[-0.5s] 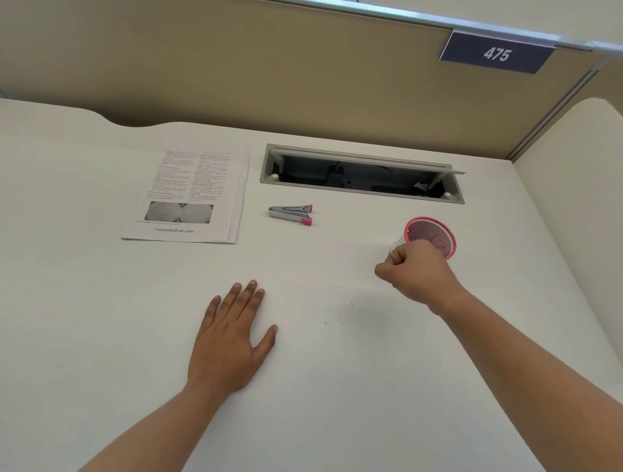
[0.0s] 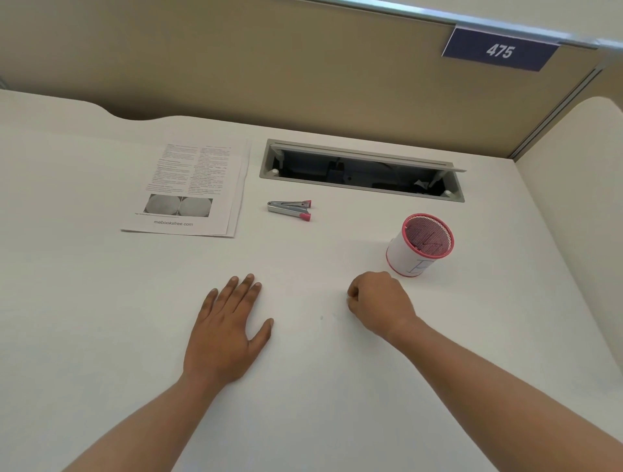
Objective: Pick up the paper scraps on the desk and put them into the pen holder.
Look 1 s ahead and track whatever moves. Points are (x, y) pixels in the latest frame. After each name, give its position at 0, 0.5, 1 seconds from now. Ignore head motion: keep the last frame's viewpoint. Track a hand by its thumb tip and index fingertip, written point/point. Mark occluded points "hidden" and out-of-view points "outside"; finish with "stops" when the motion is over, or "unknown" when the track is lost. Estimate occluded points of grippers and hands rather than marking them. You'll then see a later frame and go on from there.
tiny paper scrap: (350, 293) (353, 288) (357, 282)
right hand: (354, 298)/(353, 301) (359, 294)/(360, 294) (366, 277)/(371, 282)

